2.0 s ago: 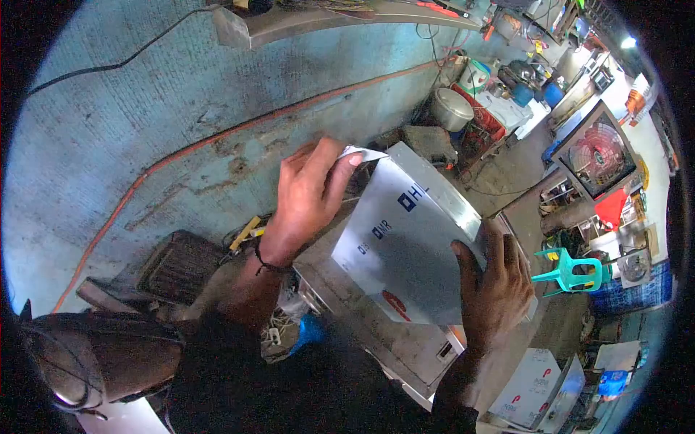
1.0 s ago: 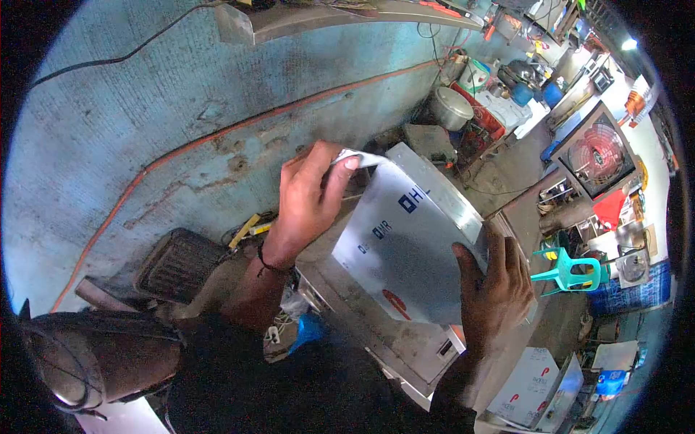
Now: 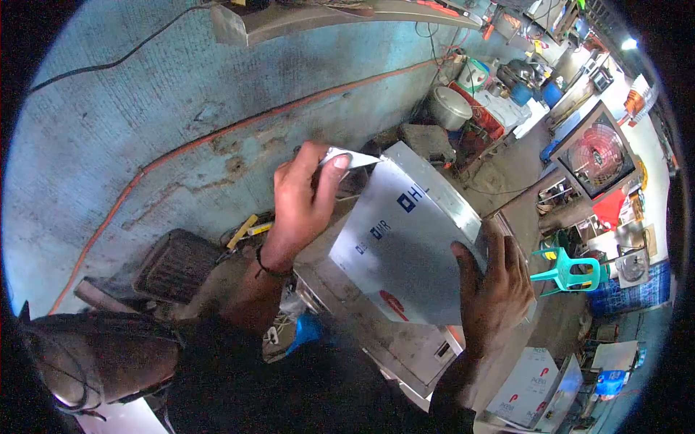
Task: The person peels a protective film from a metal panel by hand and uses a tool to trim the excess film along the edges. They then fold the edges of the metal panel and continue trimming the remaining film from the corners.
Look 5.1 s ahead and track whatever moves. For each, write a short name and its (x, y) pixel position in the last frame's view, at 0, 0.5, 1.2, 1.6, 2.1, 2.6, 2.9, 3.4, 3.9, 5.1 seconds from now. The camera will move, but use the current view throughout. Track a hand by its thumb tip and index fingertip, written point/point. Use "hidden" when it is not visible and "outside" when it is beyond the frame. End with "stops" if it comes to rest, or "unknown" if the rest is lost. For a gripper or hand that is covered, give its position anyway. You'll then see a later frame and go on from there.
film-covered metal panel: (410, 241) (412, 240) (426, 246) (434, 254) (430, 259) (474, 289) (466, 283) (442, 255) (396, 218) (370, 293)
triangular metal blade: (354, 158) (358, 155) (400, 188) (439, 215) (450, 210) (485, 198) (486, 183) (457, 118) (367, 78) (304, 211)
left hand: (343, 158)/(333, 161) (348, 153)/(336, 158) (391, 185)/(375, 183) (431, 216)/(419, 208) (441, 206)/(429, 198) (480, 194)/(468, 189) (487, 184)/(467, 180) (457, 111)/(446, 119) (359, 70)/(355, 84) (306, 211)/(305, 212)
right hand: (459, 250)/(489, 226) (458, 248)/(490, 227) (463, 246)/(495, 225) (458, 254)/(489, 232) (459, 252)/(487, 234) (513, 317)/(557, 296) (447, 328)/(472, 307) (428, 315)/(440, 309) (404, 303)/(418, 303) (370, 303)/(382, 296)

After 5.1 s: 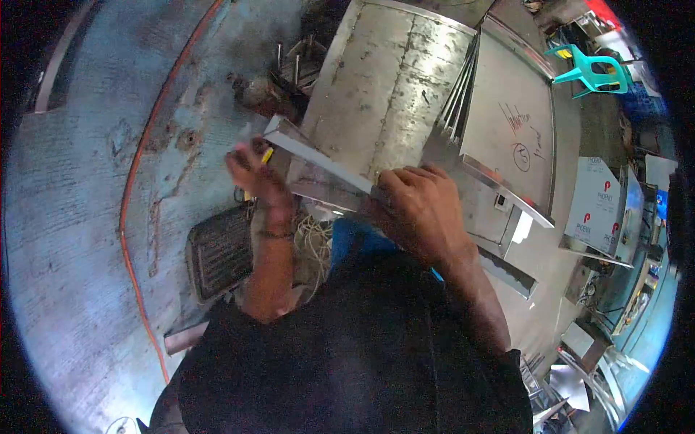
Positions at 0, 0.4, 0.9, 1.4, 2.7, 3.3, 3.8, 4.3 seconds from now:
film-covered metal panel: (367, 193) (391, 207) (404, 204) (400, 192) stops
triangular metal blade: (245, 141) (385, 141) (367, 145) (360, 176) (362, 167) (366, 168) (368, 166) (370, 161)
left hand: (245, 142)/(250, 140) (379, 141)/(373, 135) (360, 146)/(352, 139) (349, 183)/(342, 178) (355, 176)/(347, 173) (360, 176)/(350, 175) (363, 174)/(353, 171) (363, 165)/(353, 162)
right hand: (375, 207)/(385, 190) (401, 218)/(415, 186) (435, 228)/(443, 207) (438, 213)/(448, 199) stops

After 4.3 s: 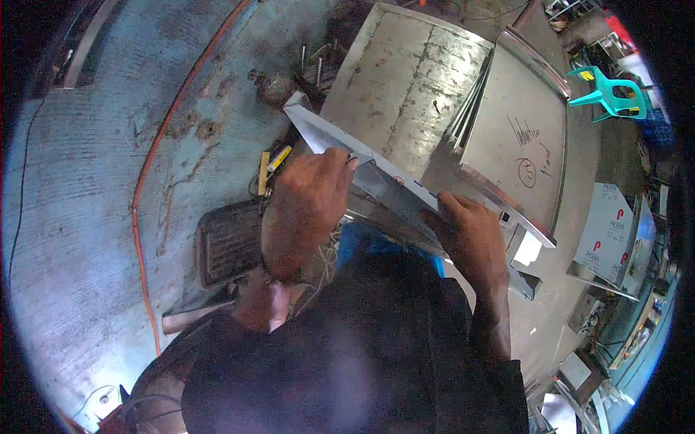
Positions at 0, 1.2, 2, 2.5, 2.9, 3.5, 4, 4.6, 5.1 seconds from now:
film-covered metal panel: (396, 191) (397, 190) (398, 191) (394, 193) (394, 195) (392, 196) (393, 202) (396, 199) (400, 207)
triangular metal blade: (359, 159) (361, 159) (360, 164) (358, 168) (351, 172) (349, 171) (397, 202) (389, 201) (375, 195)
left hand: (353, 163)/(344, 159) (355, 163)/(344, 163) (351, 171)/(346, 161) (353, 173)/(342, 177) (344, 179)/(336, 173) (340, 179)/(332, 170) (386, 204)/(380, 196) (381, 203)/(373, 200) (380, 195)/(382, 196)
right hand: (430, 216)/(444, 207) (432, 215)/(442, 206) (427, 217)/(442, 210) (425, 220)/(441, 214) (424, 224)/(440, 216) (423, 224)/(438, 216) (411, 213)/(428, 188) (428, 221)/(427, 201) (436, 210)/(432, 205)

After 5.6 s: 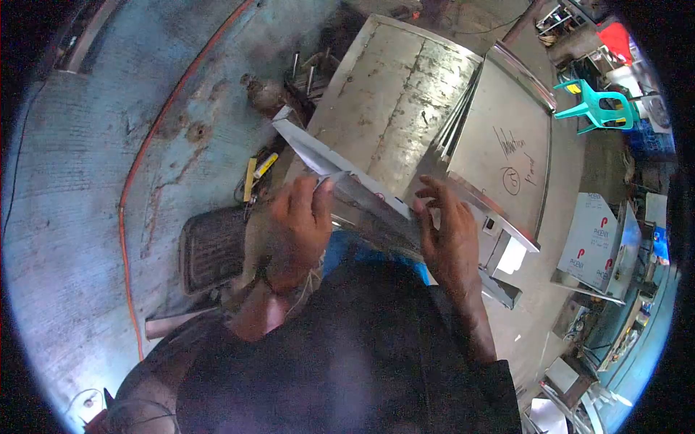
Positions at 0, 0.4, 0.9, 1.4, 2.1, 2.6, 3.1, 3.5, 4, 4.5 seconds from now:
triangular metal blade: (335, 178) (340, 181) (341, 183) (344, 173) (343, 172) (336, 158) (324, 141) (281, 108) (228, 85) (198, 85)
strip of protective film: hidden hidden hidden hidden hidden (349, 158) (336, 145) (301, 114) (256, 91) (243, 76)
left hand: (328, 185)/(318, 184) (333, 187)/(325, 192) (337, 192)/(328, 191) (339, 181)/(332, 184) (339, 176)/(332, 178) (333, 166)/(323, 163) (316, 146)/(308, 151) (276, 114)/(268, 118) (224, 87)/(216, 93) (205, 80)/(193, 88)
right hand: (418, 205)/(425, 187) (398, 216)/(414, 201) (400, 216)/(415, 207) (401, 214)/(417, 206) (403, 214)/(419, 204) (404, 213)/(420, 209) stops

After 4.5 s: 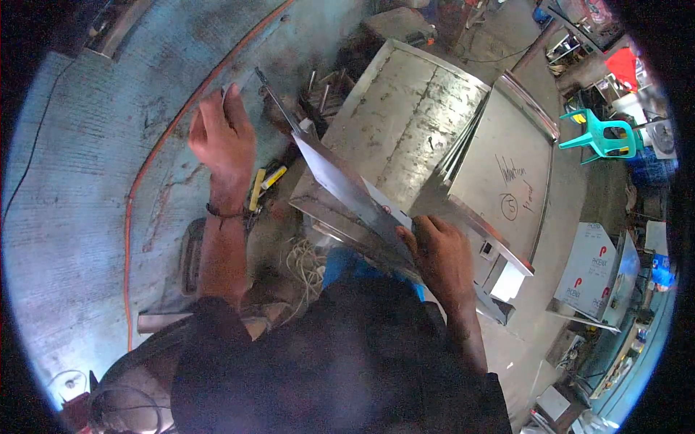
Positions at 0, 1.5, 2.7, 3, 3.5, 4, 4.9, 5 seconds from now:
film-covered metal panel: (382, 217) (382, 213) (367, 202) (365, 197) (370, 194) (364, 201) (384, 213) (383, 213)
triangular metal blade: (228, 91) (340, 157) hidden hidden hidden hidden (346, 175) (345, 175)
left hand: (235, 88)/(223, 94) (331, 162)/(324, 156) (213, 176)/(219, 177) (275, 217)/(277, 218) (301, 222)/(296, 219) (274, 182)/(279, 164) (347, 190)/(339, 176) (342, 182)/(333, 172)
right hand: (402, 233)/(419, 228) (399, 236)/(418, 197) (420, 236)/(410, 221) (414, 241)/(410, 223) (423, 253)/(415, 231) (411, 252)/(403, 231) (399, 242)/(412, 190) (399, 239)/(411, 188)

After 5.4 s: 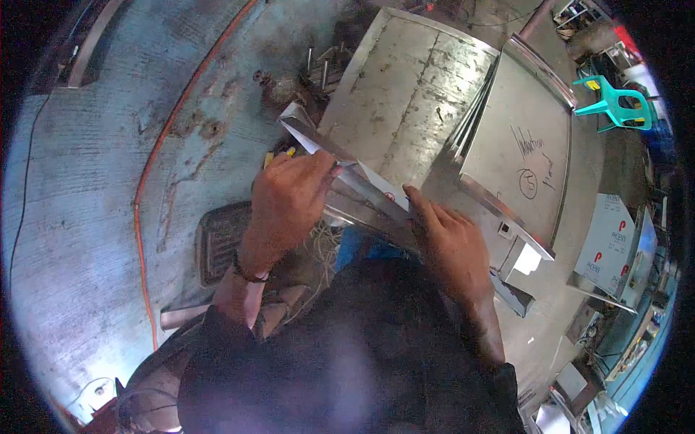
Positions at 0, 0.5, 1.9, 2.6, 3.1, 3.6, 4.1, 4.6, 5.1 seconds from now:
triangular metal blade: (344, 164) (347, 164) (351, 167) (348, 169) (339, 175) (341, 177) (342, 178) (352, 185) (340, 177)
left hand: (337, 172)/(328, 167) (338, 172)/(333, 169) (341, 175)/(338, 172) (339, 174)/(332, 177) (333, 182)/(326, 179) (334, 184)/(329, 181) (333, 187)/(329, 181) (341, 188)/(337, 186) (332, 189)/(329, 185)
right hand: (425, 231)/(413, 185) (424, 223)/(413, 188) (419, 224)/(412, 196) (419, 227)/(412, 199) (415, 228)/(411, 202) stops

